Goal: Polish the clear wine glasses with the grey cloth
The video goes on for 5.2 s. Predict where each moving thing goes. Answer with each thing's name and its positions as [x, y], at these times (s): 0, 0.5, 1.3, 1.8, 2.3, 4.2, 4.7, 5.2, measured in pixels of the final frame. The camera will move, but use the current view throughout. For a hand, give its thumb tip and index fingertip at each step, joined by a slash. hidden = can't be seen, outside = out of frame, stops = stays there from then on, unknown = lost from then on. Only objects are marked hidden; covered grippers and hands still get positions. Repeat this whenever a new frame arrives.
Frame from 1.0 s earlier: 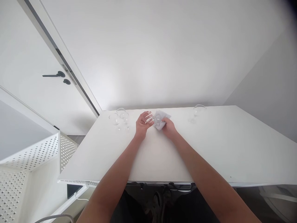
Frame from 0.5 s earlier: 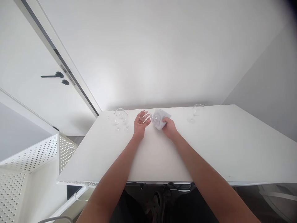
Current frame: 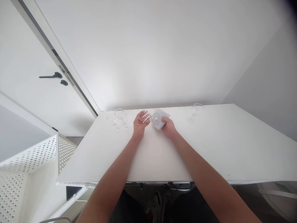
grey cloth: [159, 118] [162, 119] [156, 138] [163, 132] [169, 131] hidden [160, 124] [158, 123]
clear wine glass: [147, 118] [147, 118] [148, 118] [169, 111] [184, 111] [187, 112] stops
clear wine glass: [123, 120] [123, 120] [123, 120] [123, 120] [123, 120] hidden [148, 119] [153, 122]
right hand: [162, 120]/[160, 115] [164, 121]/[163, 118] [155, 131]/[146, 128] [164, 126]/[164, 122] [168, 123]/[176, 119] unknown

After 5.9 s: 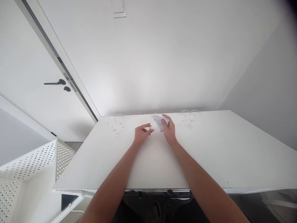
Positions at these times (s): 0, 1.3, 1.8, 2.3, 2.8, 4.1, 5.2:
grey cloth: [160, 122] [156, 126] [160, 127] [157, 126] [158, 126] [156, 127] [155, 125]
left hand: [154, 130]/[151, 125] [143, 124]/[140, 130] [150, 127]/[148, 128] [142, 122]/[142, 130] [146, 124]/[144, 129] unknown
right hand: [164, 120]/[163, 116] [156, 127]/[155, 119] [164, 120]/[162, 119] [162, 123]/[158, 119] [163, 120]/[161, 119] [161, 122]/[158, 122] [160, 121]/[158, 121]

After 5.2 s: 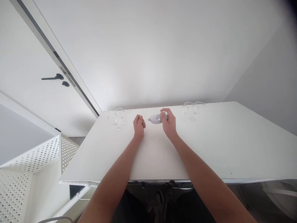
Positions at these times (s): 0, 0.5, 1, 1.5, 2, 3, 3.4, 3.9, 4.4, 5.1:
grey cloth: [157, 118] [154, 120] [156, 119] [164, 114] [163, 114] [161, 114] [166, 117] [165, 114] [157, 117] [165, 120]
clear wine glass: [154, 119] [151, 120] [152, 119] [153, 117] [161, 118] [159, 116] [164, 119] [161, 116] [159, 118] [163, 121]
left hand: [144, 117]/[142, 122] [143, 116]/[141, 123] [142, 116]/[140, 122] [141, 115]/[140, 122] [158, 122]/[154, 126] [155, 120]/[155, 126] [159, 124]/[158, 131] [156, 120]/[156, 126] [156, 121]/[155, 126] [156, 123]/[155, 126]
right hand: [162, 114]/[160, 114] [157, 118]/[156, 115] [156, 121]/[154, 113] [170, 111]/[168, 111] [171, 111]/[167, 112] [169, 110]/[158, 112] [174, 109]/[162, 110] [174, 110]/[165, 110] [156, 120]/[151, 115] [167, 111]/[162, 114]

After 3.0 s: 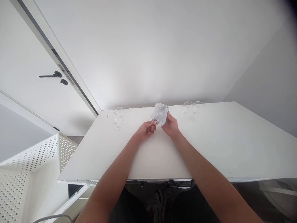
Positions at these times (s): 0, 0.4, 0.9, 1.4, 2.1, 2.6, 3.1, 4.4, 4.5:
grey cloth: [161, 114] [166, 117] [164, 114] [157, 116] [165, 120] [163, 117] [156, 119] [157, 122] [157, 124]
clear wine glass: [159, 116] [164, 119] [161, 116] [159, 117] [162, 121] [160, 115] [158, 118] [154, 119] [154, 119]
left hand: [154, 120]/[155, 126] [159, 124]/[157, 130] [155, 120]/[155, 126] [155, 121]/[154, 126] [156, 123]/[155, 125] [154, 120]/[155, 125] [155, 122]/[154, 127] [154, 120]/[152, 112] [153, 118]/[153, 113]
right hand: [168, 109]/[157, 112] [174, 108]/[162, 110] [174, 109]/[165, 109] [155, 119]/[151, 114] [167, 110]/[161, 114] [168, 111]/[160, 109] [156, 118]/[154, 113] [161, 110]/[151, 116] [160, 111]/[150, 118]

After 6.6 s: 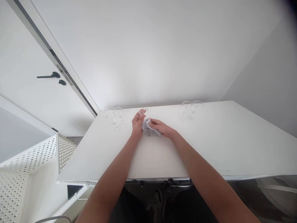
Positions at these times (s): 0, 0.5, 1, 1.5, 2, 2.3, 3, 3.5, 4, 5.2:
grey cloth: [149, 128] [152, 130] [151, 130] [150, 128] [149, 125] [153, 130] [154, 128] [161, 120] [163, 118] [161, 115]
left hand: [144, 114]/[146, 110] [143, 114]/[146, 110] [143, 113]/[145, 111] [143, 114]/[145, 110] [143, 114]/[145, 110] [140, 113]/[144, 110] [140, 113]/[143, 110] [150, 118]/[147, 111] [148, 117]/[144, 110] [143, 113]/[141, 117]
right hand: [149, 123]/[146, 124] [147, 123]/[147, 126] [146, 122]/[146, 126] [146, 121]/[148, 126] [145, 124]/[150, 126] [148, 125]/[148, 127] [151, 118]/[149, 124] [165, 112]/[163, 114] [167, 110]/[162, 112] [166, 110]/[159, 108]

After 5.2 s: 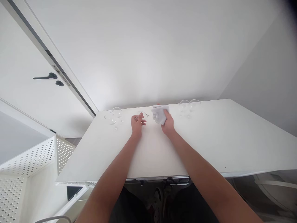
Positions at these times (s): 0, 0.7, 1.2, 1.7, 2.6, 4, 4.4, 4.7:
grey cloth: [160, 115] [164, 128] [166, 137] [180, 134] [192, 132] [124, 119] [162, 124] [164, 116]
clear wine glass: [144, 115] [142, 116] [148, 118] [185, 112] [195, 111] [191, 112] stops
clear wine glass: [117, 113] [117, 113] [117, 113] [117, 113] [117, 113] [122, 113] [152, 119] [155, 118]
left hand: [142, 113]/[140, 117] [145, 115]/[139, 109] [149, 117]/[144, 109] [144, 115]/[145, 112] [146, 116]/[149, 116] [146, 118]/[144, 123] [144, 114]/[151, 120] [145, 115]/[153, 119]
right hand: [164, 110]/[158, 107] [152, 130]/[146, 128] [150, 131]/[149, 131] [185, 137]/[178, 128] [197, 133]/[192, 124] [127, 115]/[128, 119] [161, 118]/[161, 122] [164, 112]/[160, 113]

